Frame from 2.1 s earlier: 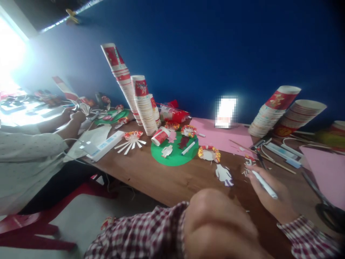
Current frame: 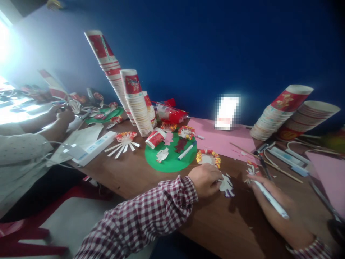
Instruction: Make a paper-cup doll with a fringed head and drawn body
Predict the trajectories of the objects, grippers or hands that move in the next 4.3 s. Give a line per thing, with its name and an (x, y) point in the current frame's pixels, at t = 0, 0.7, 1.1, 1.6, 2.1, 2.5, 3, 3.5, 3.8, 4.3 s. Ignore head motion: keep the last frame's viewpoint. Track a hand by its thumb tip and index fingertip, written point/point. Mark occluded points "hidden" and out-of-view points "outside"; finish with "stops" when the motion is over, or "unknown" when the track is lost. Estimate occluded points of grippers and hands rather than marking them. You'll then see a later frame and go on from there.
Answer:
white acrylic marker with purple tip: (269, 197) (269, 197) (287, 191) (262, 174) (259, 188) (264, 181) (268, 177) (265, 177) (263, 178) (261, 179)
white paper doll body cutout with purple markings: (225, 185) (225, 184) (227, 183) (228, 183) (230, 182) (231, 182) (232, 178) stops
left hand: (221, 183)/(223, 182) (221, 182)/(223, 180) (219, 179)/(224, 178) (219, 181)/(225, 181) (220, 182)/(224, 182) (220, 182)/(227, 179) (236, 198)/(233, 188) (237, 201)/(230, 189) stops
right hand: (253, 187)/(249, 177) (254, 187)/(250, 177) (265, 182)/(258, 175) (243, 172)/(243, 173) (239, 187)/(238, 187) (244, 178)/(243, 181) (247, 172)/(247, 175) (246, 174)/(246, 177) (244, 174)/(244, 177) (243, 176)/(243, 180)

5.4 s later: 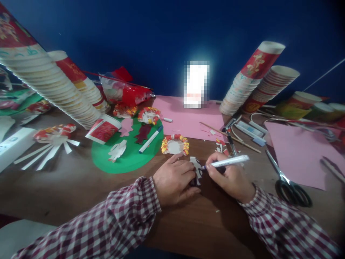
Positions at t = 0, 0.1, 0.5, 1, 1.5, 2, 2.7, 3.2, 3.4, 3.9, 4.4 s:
white acrylic marker with purple tip: (226, 163) (226, 163) (226, 162) (230, 159) (228, 161) (229, 159) (230, 162) (229, 160) (233, 163) (227, 169) (223, 172)
left hand: (201, 190)/(196, 179) (201, 191)/(196, 179) (201, 190)/(195, 179) (199, 187)/(198, 177) (189, 176)/(198, 174) (184, 164)/(192, 162) (190, 176)/(196, 174) (191, 177)/(197, 176) (187, 176)/(196, 175) (186, 176)/(194, 178) (187, 178)/(195, 177)
right hand: (208, 164)/(209, 167) (209, 164)/(209, 167) (209, 166)/(210, 170) (212, 160)/(213, 164) (211, 162)/(212, 166) (211, 160)/(213, 165) (210, 160)/(209, 160) (210, 160)/(210, 163) (212, 164)/(212, 166) (205, 174)/(207, 177) (203, 177)/(203, 179)

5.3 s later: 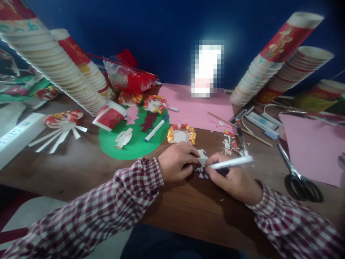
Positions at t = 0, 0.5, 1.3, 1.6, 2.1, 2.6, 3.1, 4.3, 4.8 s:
white acrylic marker with purple tip: (229, 163) (230, 163) (231, 161) (233, 160) (231, 161) (234, 157) (240, 156) (242, 155) (242, 154)
left hand: (195, 164)/(201, 167) (194, 165)/(202, 167) (194, 165)/(202, 167) (195, 164)/(201, 167) (195, 165)/(202, 167) (195, 163)/(202, 164) (191, 161)/(201, 162) (199, 163)/(201, 159) (203, 172)/(202, 165)
right hand: (208, 168)/(208, 170) (209, 168)/(208, 169) (210, 167)/(210, 168) (211, 165)/(211, 167) (210, 166)/(211, 169) (212, 163)/(213, 166) (217, 156)/(217, 158) (222, 148)/(217, 145) (222, 147)/(216, 144)

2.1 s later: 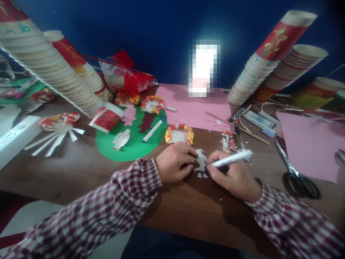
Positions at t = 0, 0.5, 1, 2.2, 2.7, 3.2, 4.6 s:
white acrylic marker with purple tip: (229, 160) (232, 156) (237, 155) (239, 154) (239, 153) (247, 149) (251, 149)
white paper doll body cutout with purple markings: (201, 163) (202, 162) (202, 161) (203, 162) (203, 163) (205, 160) (207, 167)
left hand: (193, 165)/(200, 167) (193, 163)/(200, 164) (189, 161)/(199, 161) (197, 163)/(199, 159) (201, 172)/(201, 165) (224, 181)/(205, 166) (212, 198)/(208, 173)
right hand: (208, 166)/(209, 168) (210, 163)/(211, 166) (214, 155)/(215, 157) (220, 147)/(214, 145) (219, 146)/(214, 144) (229, 142)/(221, 141) (233, 144)/(225, 144)

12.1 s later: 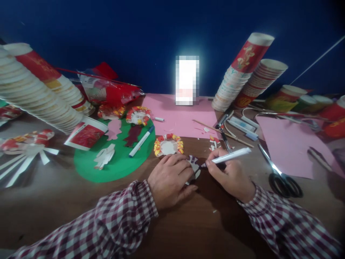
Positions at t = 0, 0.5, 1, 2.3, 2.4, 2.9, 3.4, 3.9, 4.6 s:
white acrylic marker with purple tip: (226, 158) (224, 159) (236, 161) (228, 174) (228, 174) (227, 173) (229, 172) (230, 171) (226, 172)
right hand: (208, 161)/(210, 164) (207, 162)/(209, 165) (214, 161)/(215, 164) (205, 172)/(208, 175) (205, 173)/(208, 175) (205, 171)/(207, 174) (206, 169)/(209, 172) (207, 169)/(210, 171) (204, 171)/(207, 173)

